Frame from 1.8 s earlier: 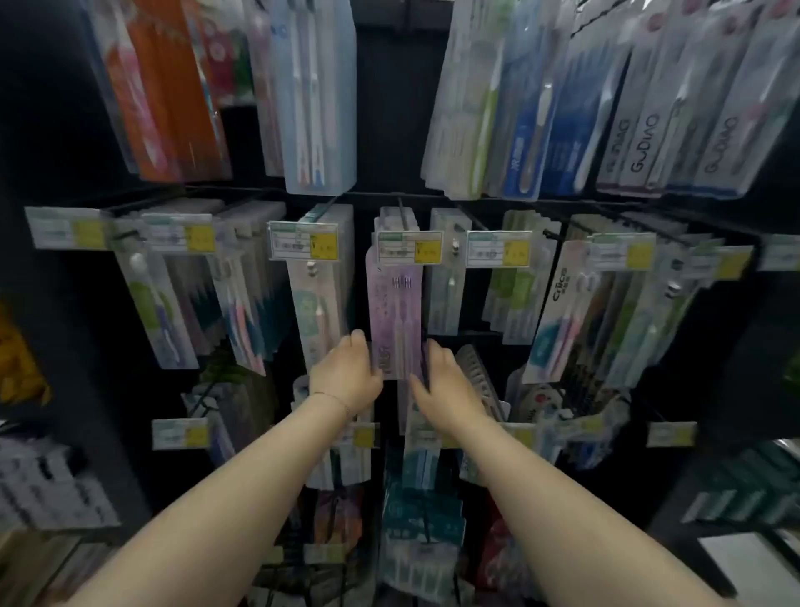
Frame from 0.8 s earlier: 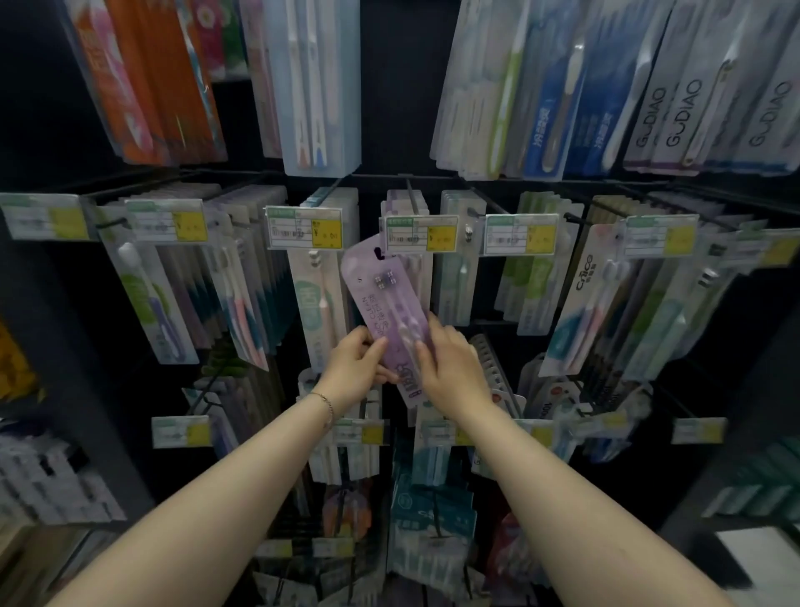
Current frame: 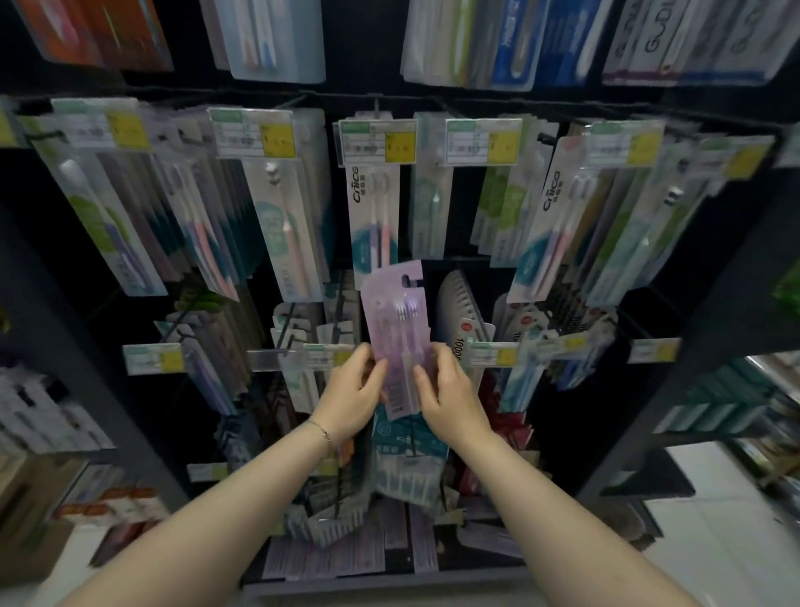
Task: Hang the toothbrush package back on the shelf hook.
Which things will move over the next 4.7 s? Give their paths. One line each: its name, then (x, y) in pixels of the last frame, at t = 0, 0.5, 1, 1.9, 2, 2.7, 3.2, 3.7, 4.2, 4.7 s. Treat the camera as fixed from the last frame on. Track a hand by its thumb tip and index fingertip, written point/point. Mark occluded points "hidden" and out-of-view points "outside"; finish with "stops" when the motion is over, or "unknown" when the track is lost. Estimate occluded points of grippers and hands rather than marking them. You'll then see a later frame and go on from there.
purple twin toothbrush package: (399, 338) (402, 403) (395, 434) (415, 388) (414, 388) (415, 383) (413, 384) (409, 376) stops
blue and white twin toothbrush package: (391, 353) (391, 353) (391, 353) (391, 353) (391, 353) (372, 309) (355, 357) (330, 391) (328, 381) (331, 373)
left hand: (386, 358)/(395, 351) (385, 411)/(385, 427) (386, 444)/(391, 451) (399, 399)/(412, 402) (384, 394)/(394, 398) (386, 356)/(391, 358) (353, 385)/(356, 397) (324, 401)/(326, 411) (319, 395)/(321, 402) (328, 379)/(333, 387)
right hand: (417, 365)/(420, 349) (411, 423)/(416, 421) (404, 447)/(415, 454) (425, 401)/(433, 408) (424, 398)/(431, 406) (429, 398)/(431, 396) (428, 400)/(437, 394) (356, 400)/(354, 396) (349, 382)/(347, 396) (365, 376)/(357, 384)

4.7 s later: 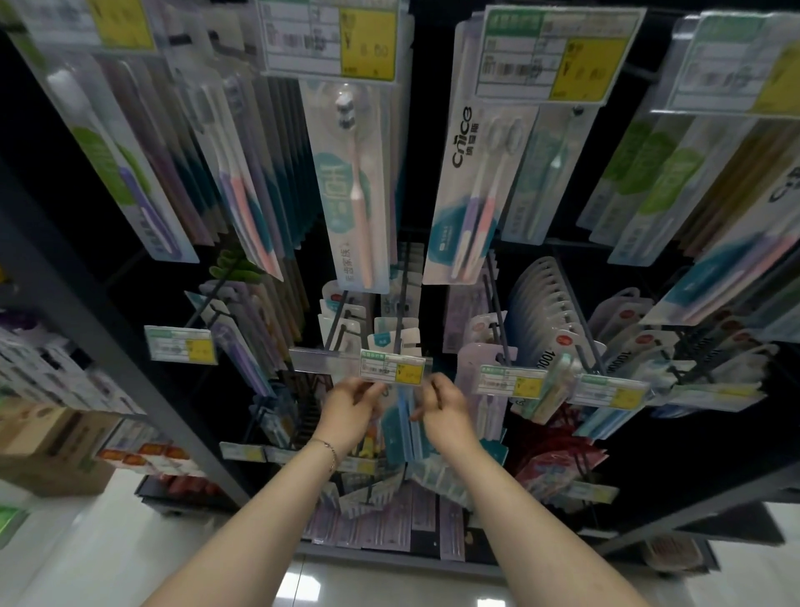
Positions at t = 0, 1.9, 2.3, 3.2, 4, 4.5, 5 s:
purple twin toothbrush package: (481, 397) (481, 397) (472, 377) (476, 385) stops
blue and white twin toothbrush package: (398, 404) hidden (390, 388) stops
white Gudiao toothbrush package: (485, 332) (491, 325) (465, 331) (441, 436) (605, 450) outside outside
left hand: (380, 380)/(385, 388) (462, 353)/(469, 352) (449, 373)/(451, 372) (416, 443)/(411, 455) (554, 437)/(554, 430) outside outside
right hand: (426, 382)/(416, 393) (491, 353)/(487, 364) (483, 355)/(475, 350) (500, 425)/(491, 426) (581, 446)/(578, 439) outside outside

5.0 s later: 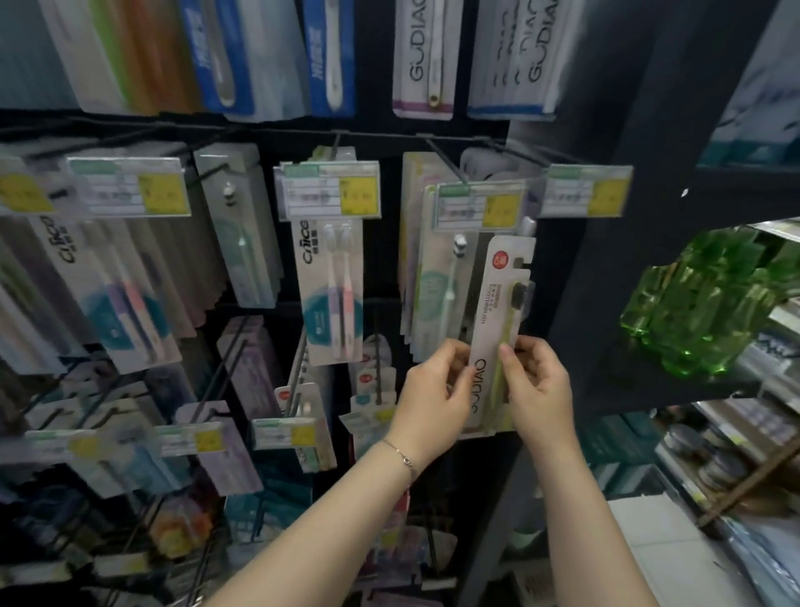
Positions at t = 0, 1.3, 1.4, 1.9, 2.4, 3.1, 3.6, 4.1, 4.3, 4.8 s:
white Gudiao toothbrush package: (498, 332) (513, 271) (513, 272) (517, 273) (516, 271) (507, 277) (512, 286) stops
green and white package with white toothbrush: hidden (495, 264) (495, 264) (494, 259) (497, 255) (489, 303) (465, 331) (365, 356) (292, 367) (108, 421)
left hand: (475, 364)/(480, 362) (500, 304)/(510, 291) (489, 303)/(504, 288) (494, 275)/(499, 278) (485, 270)/(492, 279) (462, 335)/(463, 337) (443, 353)/(445, 353) (345, 379)/(347, 378) (274, 390)/(276, 392) (101, 441)/(103, 444)
right hand: (502, 343)/(500, 343) (530, 278)/(535, 278) (530, 279)/(536, 278) (530, 279)/(532, 287) (530, 279)/(531, 284) (520, 296)/(526, 291) (480, 350)/(474, 350) (389, 376)/(380, 387) (320, 385)/(310, 398) (159, 427)/(146, 441)

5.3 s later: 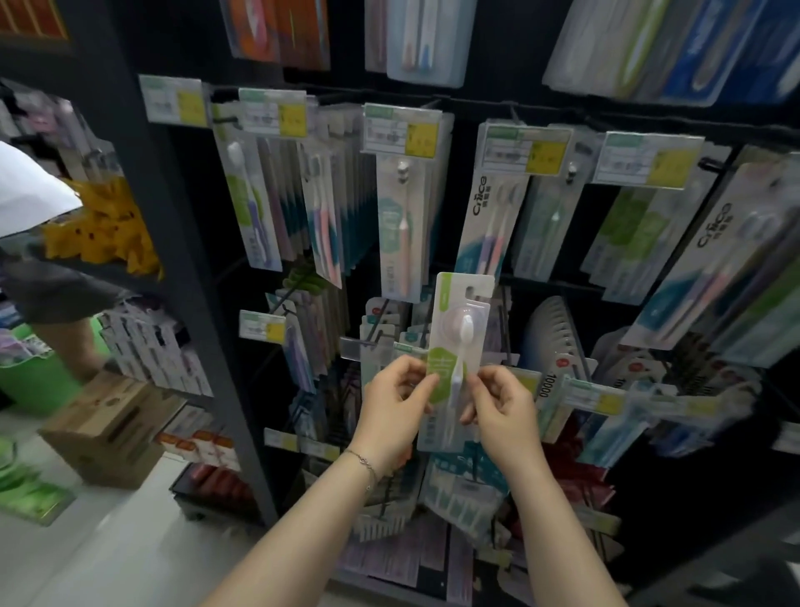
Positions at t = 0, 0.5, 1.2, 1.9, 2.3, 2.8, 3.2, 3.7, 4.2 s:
green and white package with white toothbrush: (455, 360) (511, 333) (644, 284) (673, 220) (667, 229) (674, 226) (673, 210) (684, 197) (688, 194)
left hand: (435, 373)/(438, 377) (489, 346)/(493, 349) (610, 303)/(617, 306) (636, 240)/(643, 240) (637, 252)/(643, 251) (650, 252)/(658, 251) (662, 256)/(670, 246) (697, 263)/(696, 247) (701, 247)/(702, 257)
right hand: (471, 375)/(464, 384) (527, 347)/(519, 357) (656, 302)/(648, 306) (710, 281)/(710, 270) (719, 280)/(706, 292) (721, 280)/(708, 290) stops

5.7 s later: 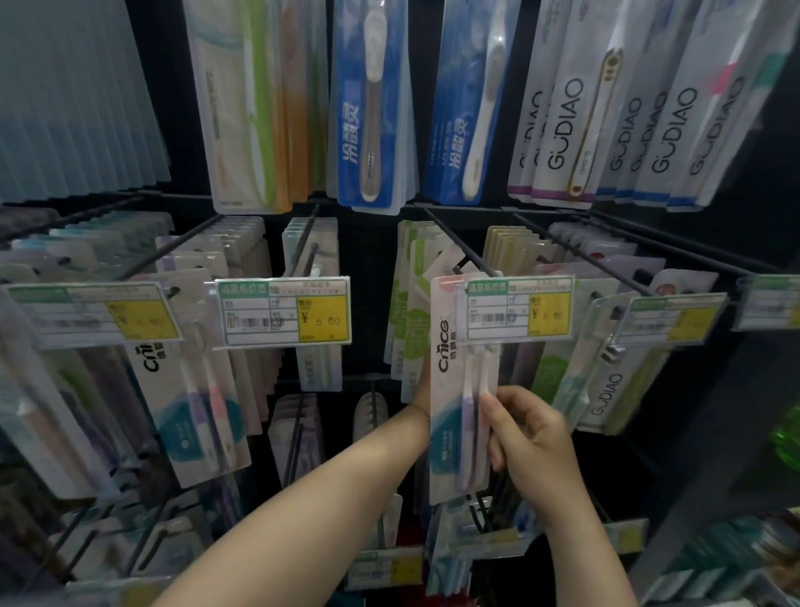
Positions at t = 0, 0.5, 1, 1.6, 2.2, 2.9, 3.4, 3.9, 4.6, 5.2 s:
green and white package with white toothbrush: hidden hidden (428, 299) (427, 329) (416, 358) (428, 334) (439, 334) (450, 334) (450, 334) hidden
Cnice twin toothbrush package: (462, 386) (462, 381) (462, 380) (463, 385) (466, 388) (456, 391) (441, 386) (296, 438) outside outside
right hand: (482, 395)/(470, 405) (481, 391)/(471, 402) (481, 389)/(470, 401) (483, 392)/(471, 407) (486, 394)/(475, 407) (476, 405)/(462, 423) (460, 384)/(445, 389) (323, 440)/(314, 456) (5, 493)/(7, 531) outside

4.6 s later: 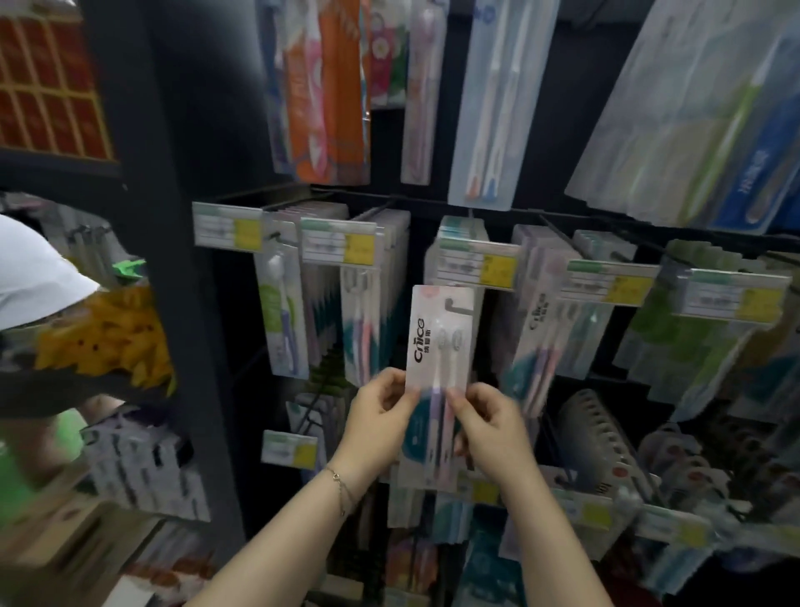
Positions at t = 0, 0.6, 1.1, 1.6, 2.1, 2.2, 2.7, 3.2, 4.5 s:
Cnice twin toothbrush package: (438, 386) (290, 359) (278, 322) (262, 324) (260, 324) (259, 324) (256, 324) (258, 323) (266, 300)
green and white package with purple toothbrush: (282, 307) hidden hidden hidden hidden hidden (293, 333) (292, 339) (361, 407)
left hand: (419, 386)/(425, 386) (276, 361)/(286, 367) (265, 312)/(277, 313) (243, 313)/(258, 310) (242, 314)/(257, 309) (239, 315)/(255, 309) (237, 315)/(253, 310) (236, 314)/(253, 309) (314, 359)/(317, 351)
right hand: (449, 390)/(452, 414) (303, 352)/(312, 374) (289, 307)/(298, 331) (292, 313)/(302, 302) (288, 313)/(289, 312) (294, 309)/(294, 310) (299, 311)/(301, 314) (294, 309)/(286, 295) (380, 390)/(376, 397)

